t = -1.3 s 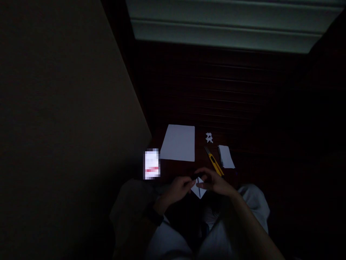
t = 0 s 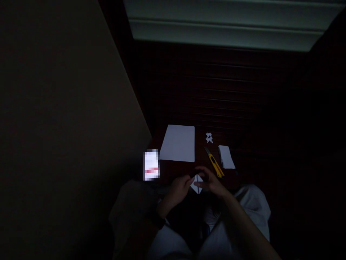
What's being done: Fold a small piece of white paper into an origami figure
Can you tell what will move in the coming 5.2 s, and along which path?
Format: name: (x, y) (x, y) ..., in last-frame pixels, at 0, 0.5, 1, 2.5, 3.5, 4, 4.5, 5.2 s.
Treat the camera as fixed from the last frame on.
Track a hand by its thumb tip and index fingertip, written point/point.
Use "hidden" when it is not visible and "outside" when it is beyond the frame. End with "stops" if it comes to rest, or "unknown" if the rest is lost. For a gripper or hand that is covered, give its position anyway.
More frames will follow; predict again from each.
small folded white paper: (197, 183) (197, 172) (196, 174) (197, 179) (198, 182) stops
left hand: (192, 179)/(192, 186) (194, 170)/(194, 172) (193, 175)/(193, 167) (192, 175)/(194, 173) (195, 178)/(195, 179) (194, 176)/(195, 181) (194, 178)/(195, 179) (195, 180)/(196, 178)
right hand: (197, 184)/(197, 169) (200, 177)/(198, 173) (201, 180)/(199, 175) (200, 184)/(196, 178) (198, 182)/(196, 182) (196, 182)/(197, 181) (197, 183)/(197, 179) (198, 181)/(199, 179)

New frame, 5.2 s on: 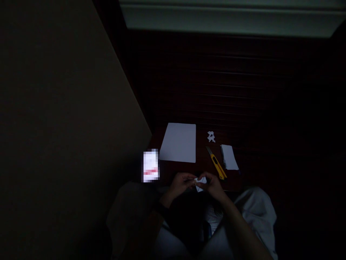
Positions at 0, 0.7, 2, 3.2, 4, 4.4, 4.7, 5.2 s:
small folded white paper: (200, 184) (200, 184) (199, 184) (199, 183) (200, 178) (204, 176) (202, 176) (201, 179)
left hand: (196, 182)/(197, 179) (196, 182)/(196, 178) (196, 180)/(196, 179) (197, 181)/(196, 179) (197, 178)/(198, 175) (201, 175)/(202, 170) (200, 171)/(203, 168) (199, 174)/(202, 172)
right hand: (199, 183)/(200, 181) (199, 183)/(198, 180) (199, 181)/(198, 175) (196, 188)/(194, 177) (202, 173)/(198, 171) (206, 171)/(204, 171) (207, 172)/(205, 170) (204, 173)/(202, 169)

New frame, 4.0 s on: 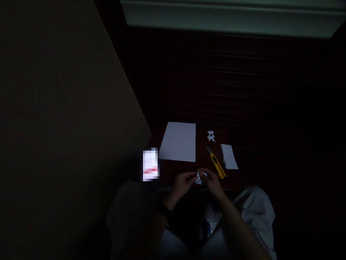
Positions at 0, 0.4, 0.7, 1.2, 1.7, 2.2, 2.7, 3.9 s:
small folded white paper: (200, 178) (203, 175) (202, 175) (200, 178) (200, 181) (201, 183) (201, 185) (200, 186)
left hand: (197, 178)/(198, 174) (201, 174)/(202, 170) (200, 171)/(203, 167) (199, 173)/(201, 171) (199, 175)/(197, 170) (202, 178)/(200, 177) (203, 183)/(200, 183) (202, 183)/(200, 183)
right hand: (201, 172)/(198, 170) (205, 171)/(204, 170) (206, 171)/(205, 169) (204, 172)/(201, 169) (202, 172)/(201, 172) (203, 176)/(203, 175) (203, 177)/(201, 177) (202, 176)/(201, 178)

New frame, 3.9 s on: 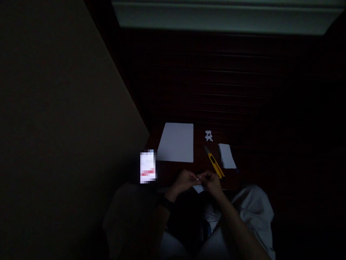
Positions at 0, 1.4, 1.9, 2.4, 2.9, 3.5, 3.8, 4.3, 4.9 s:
small folded white paper: (198, 186) (197, 182) (198, 184) (198, 183) (198, 184) (197, 179) (195, 176) stops
left hand: (201, 183)/(198, 183) (197, 174)/(196, 180) (198, 175)/(196, 180) (197, 175)/(196, 180) (197, 176)/(196, 180) (196, 172)/(195, 175) (195, 172)/(192, 177) (195, 172)/(193, 174) (192, 174)/(193, 177)
right hand: (200, 176)/(200, 178) (201, 178)/(199, 176) (196, 182)/(197, 175) (198, 181)/(197, 172) (198, 183)/(196, 173) (198, 183)/(198, 171) (198, 179)/(200, 169) (198, 179)/(200, 170) (198, 178)/(198, 172)

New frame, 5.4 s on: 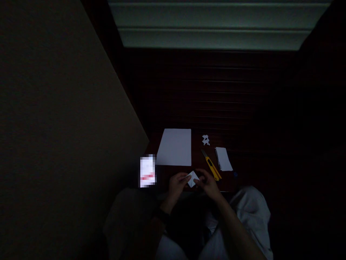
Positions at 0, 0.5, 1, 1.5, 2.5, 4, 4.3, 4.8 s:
left hand: (190, 177)/(189, 176) (192, 178)/(190, 174) (191, 178)/(189, 172) (187, 176)/(187, 175) (191, 179)/(189, 178) (194, 183)/(193, 181) (194, 182)/(192, 182) (195, 186)/(193, 174)
right hand: (196, 180)/(197, 171) (197, 178)/(197, 171) (197, 180)/(195, 173) (197, 182)/(195, 175) (195, 184)/(194, 184) (196, 183)/(195, 183) (196, 179)/(196, 180) (196, 179)/(198, 177)

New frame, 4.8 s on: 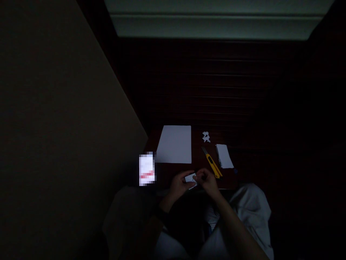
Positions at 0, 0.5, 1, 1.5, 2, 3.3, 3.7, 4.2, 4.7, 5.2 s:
small folded white paper: (191, 181) (191, 184) (192, 185) (193, 188) stops
left hand: (195, 183)/(193, 171) (195, 184)/(197, 176) (195, 185)/(197, 175) (191, 181)/(196, 178) (195, 177)/(193, 182) (195, 181)/(194, 182) (195, 181)/(194, 182) (195, 180)/(194, 181) (195, 181)/(195, 181) (196, 183)/(196, 182)
right hand: (196, 177)/(198, 174) (195, 178)/(198, 176) (196, 179)/(198, 177) (196, 181)/(199, 179) (196, 181)/(199, 180) (195, 184)/(199, 180) stops

